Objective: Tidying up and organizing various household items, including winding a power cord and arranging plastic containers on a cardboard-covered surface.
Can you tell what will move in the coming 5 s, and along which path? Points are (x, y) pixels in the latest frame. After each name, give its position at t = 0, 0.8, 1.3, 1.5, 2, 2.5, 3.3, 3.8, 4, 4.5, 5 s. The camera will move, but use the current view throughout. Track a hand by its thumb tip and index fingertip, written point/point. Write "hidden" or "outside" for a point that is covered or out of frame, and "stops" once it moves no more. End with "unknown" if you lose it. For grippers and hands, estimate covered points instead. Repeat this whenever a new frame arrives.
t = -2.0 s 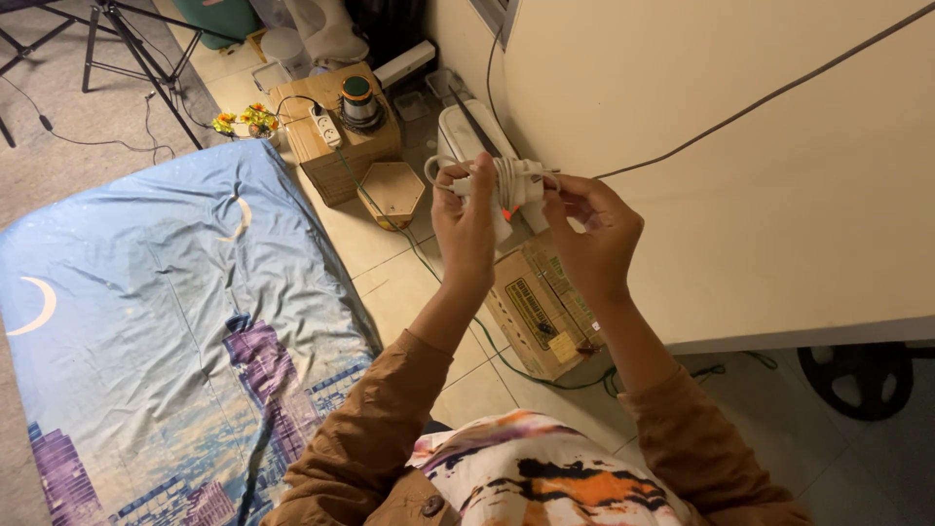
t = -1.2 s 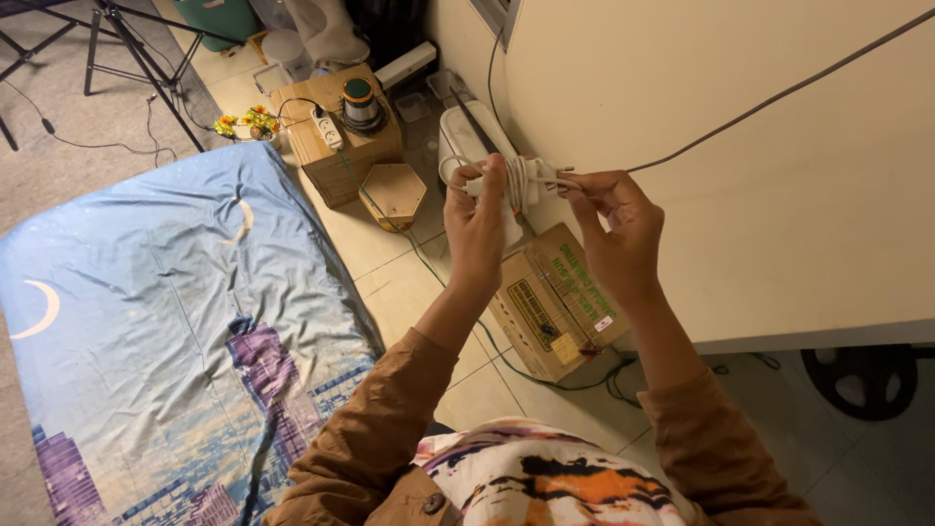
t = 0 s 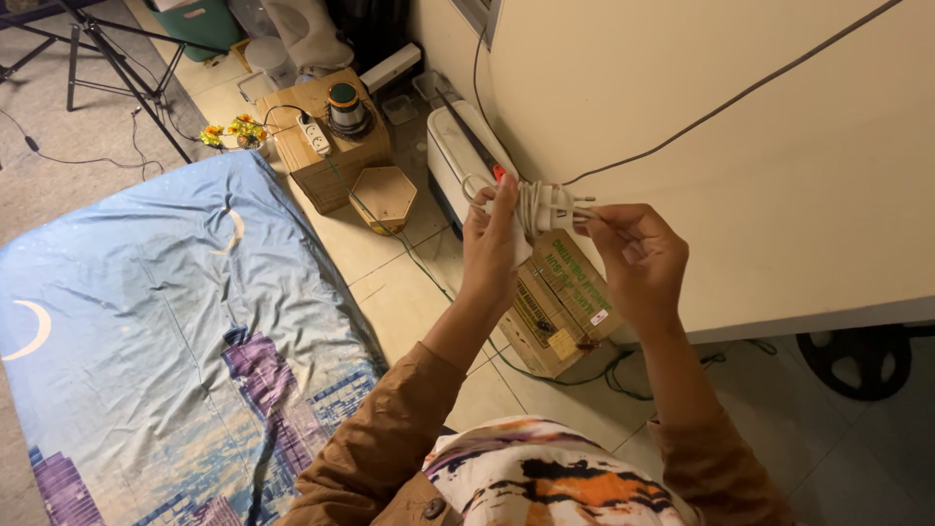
white charger with wound cable: (542, 206) (549, 223) (545, 226) (542, 220) (545, 222) (550, 226) (540, 211) (537, 216) (538, 221) (545, 230) (549, 245)
left hand: (503, 180)/(513, 192) (532, 190)/(536, 193) (540, 199)/(546, 194) (565, 243)/(545, 197) (565, 239)/(553, 208) (563, 238)/(553, 208) (556, 219)/(541, 195) (558, 226)/(542, 200) (557, 240)/(545, 204) (565, 255)/(545, 199) (561, 283)/(546, 211)
right hand: (597, 221)/(597, 210) (595, 245)/(591, 217) (585, 244)/(584, 227) (591, 247)/(585, 226) (602, 242)/(594, 223) (591, 231)/(587, 215) (580, 229)/(586, 203) (590, 235)/(585, 187) (588, 238)/(585, 190) (587, 267)/(588, 250) (579, 281)/(588, 262)

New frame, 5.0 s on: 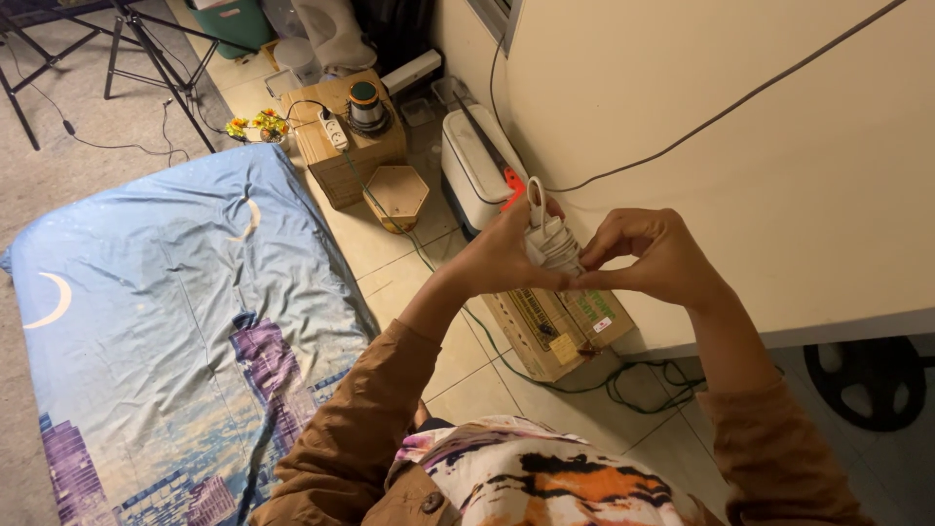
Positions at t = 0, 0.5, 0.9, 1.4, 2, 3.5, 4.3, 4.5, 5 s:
white charger with wound cable: (555, 247) (558, 261) (558, 263) (566, 271) (566, 272) (537, 249) (487, 251) (471, 252) (356, 170)
crumpled white tissue: hidden hidden hidden hidden hidden (492, 297) (388, 325) (370, 352) (360, 327)
left hand: (566, 284)/(554, 214) (568, 300)/(561, 220) (565, 305)/(569, 215) (563, 313)/(563, 238) (564, 317)/(574, 235) (533, 269)/(530, 262) (408, 317)/(401, 321) (382, 308)/(379, 315) (364, 294)/(366, 301)
right hand: (583, 284)/(593, 265) (553, 245)/(561, 239) (562, 227)/(575, 225) (569, 212)/(575, 214) (579, 229)/(567, 223) (564, 240)/(556, 225) (508, 252)/(509, 257) (483, 254)/(487, 256) (361, 179)/(379, 172)

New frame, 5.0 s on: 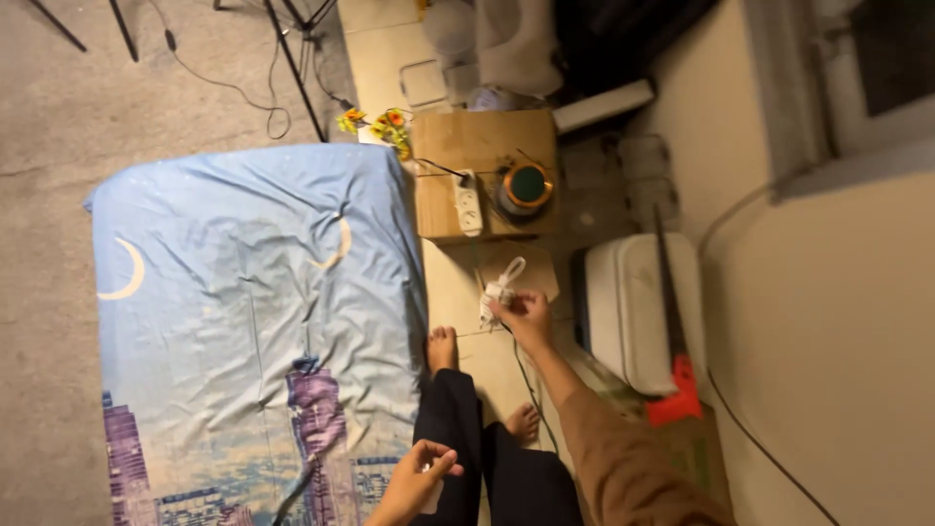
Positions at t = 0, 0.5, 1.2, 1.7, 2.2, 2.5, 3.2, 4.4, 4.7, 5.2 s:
white charger with wound cable: (494, 302) (470, 186) (468, 166) (435, 154) (435, 154) (435, 154) hidden (537, 169) (544, 174) (536, 150)
crumpled white tissue: (431, 494) (416, 399) (414, 389) (411, 340) hidden hidden hidden hidden hidden hidden
left hand: (448, 451)/(446, 450) (427, 374)/(427, 374) (427, 368)/(427, 368) (424, 314)/(423, 311) (411, 246)/(393, 240) (411, 247)/(397, 244) (423, 241)/(421, 239) (533, 183)/(535, 158) (546, 182)/(547, 160) (538, 154)/(535, 117)
right hand: (494, 302)/(516, 293) (464, 196)/(485, 189) (465, 183)/(490, 178) (509, 288)/(519, 285) (565, 277)/(575, 278) (581, 279)/(590, 281) (540, 316)/(542, 319) (633, 254)/(645, 258) (639, 236)/(656, 223) (616, 234)/(641, 212)

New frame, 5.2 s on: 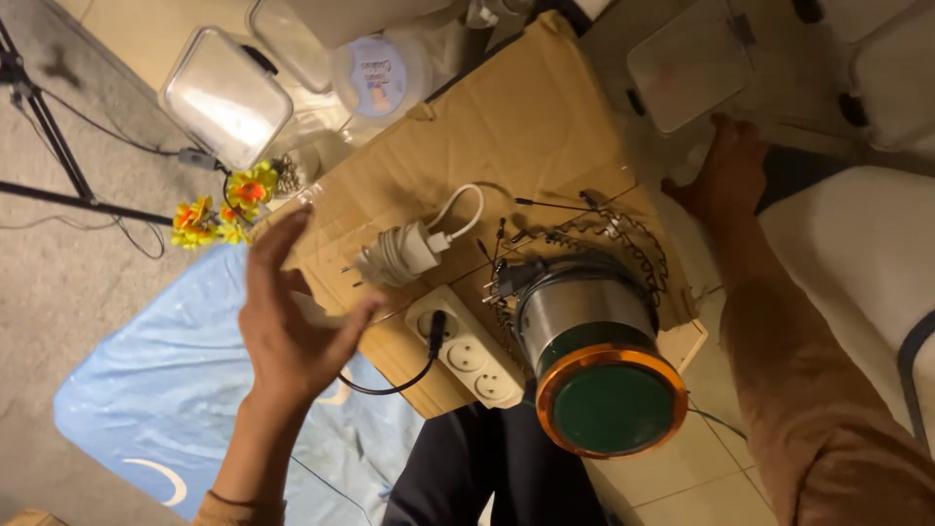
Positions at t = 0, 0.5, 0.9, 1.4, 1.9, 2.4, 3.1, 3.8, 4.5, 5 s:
tall clear container with black clips: (228, 99) (228, 99) (230, 116) (202, 102) (97, 153) outside hidden hidden outside outside
left hand: (393, 297)/(312, 219) (268, 154)/(145, 57) (272, 174)/(177, 78) (258, 155)/(144, 60) (186, 198)/(7, 94) (54, 513)/outside unknown
right hand: (663, 183)/(717, 115) (670, 242)/(656, 204) (673, 260)/(652, 209) (678, 256)/(660, 211) (692, 302)/(755, 245) outside/(277, 525) unknown

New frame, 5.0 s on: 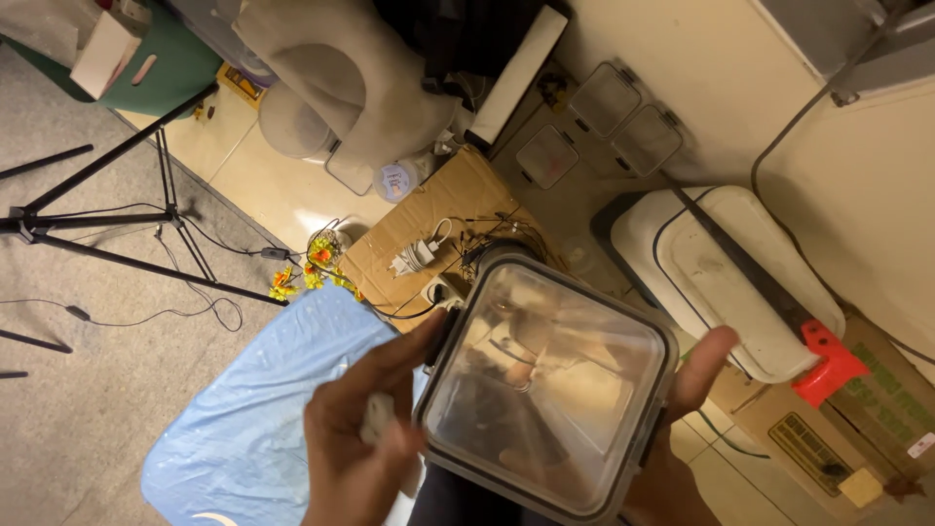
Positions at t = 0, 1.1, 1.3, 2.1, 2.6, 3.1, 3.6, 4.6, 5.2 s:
tall clear container with black clips: (545, 386) (626, 354) (745, 334) (696, 171) (654, 203) (629, 195) (603, 206) (599, 201) (549, 215)
crumpled white tissue: (377, 419) (491, 401) (561, 377) (624, 250) (602, 256) (607, 256) (558, 319) (447, 422) (392, 455)
left hand: (445, 426)/(417, 327) (506, 318)/(526, 323) (592, 294)/(600, 282) (659, 194)/(625, 177) (621, 215)/(601, 211) (626, 216)/(578, 203) (585, 300)/(548, 261) (465, 392)/(424, 372) (404, 425)/(366, 415)
right hand: (556, 493)/(602, 452) (603, 420)/(907, 356) (688, 369)/outside (659, 219)/(785, 144) (640, 259)/(691, 162) (621, 245)/(657, 161) (603, 250)/(627, 169) (585, 236)/(623, 173) (418, 215)/(424, 201)

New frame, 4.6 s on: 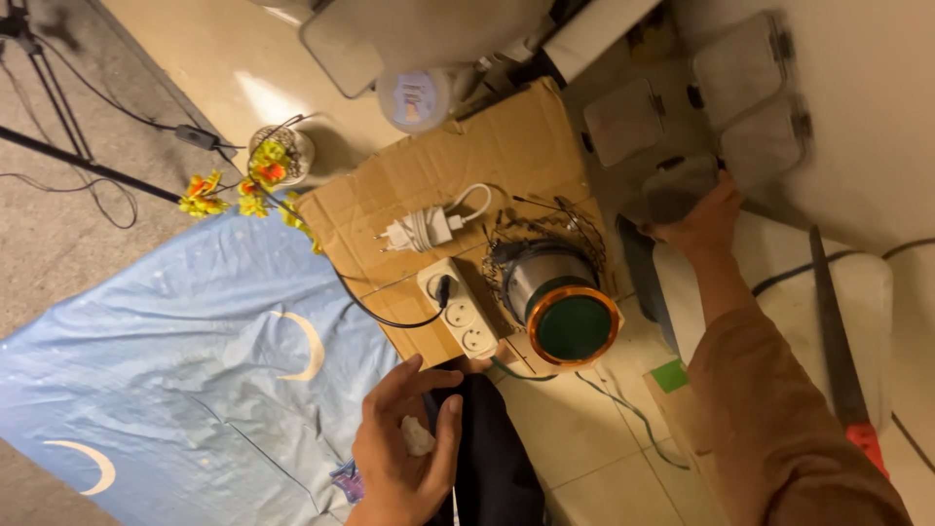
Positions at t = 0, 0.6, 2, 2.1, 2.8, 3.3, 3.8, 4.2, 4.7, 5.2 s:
tall clear container with black clips: (681, 191) (630, 191) stops
tall clear container with black clips: (345, 53) (345, 53) (354, 61) (357, 55) (358, 60) (355, 70) (247, 32) (363, 54) (426, 81) (420, 84)
crumpled white tissue: (416, 435) (329, 425) hidden hidden hidden (270, 473) hidden hidden hidden hidden
left hand: (451, 397)/(408, 360) (355, 390)/(311, 362) (303, 432)/(260, 422) (303, 438)/(261, 427) (292, 457)/(251, 451) (289, 444)/(242, 441) (229, 276)/(173, 236) (321, 118)/(314, 98) (384, 117)/(372, 97) (380, 124)/(362, 93)
right hand: (641, 224)/(728, 170) (478, 127)/(496, 109) (356, 109)/outside (359, 106)/outside (363, 114)/(340, 0) (370, 121)/(322, 23) (294, 110)/outside (393, 151)/outside (446, 159)/outside (434, 176)/outside

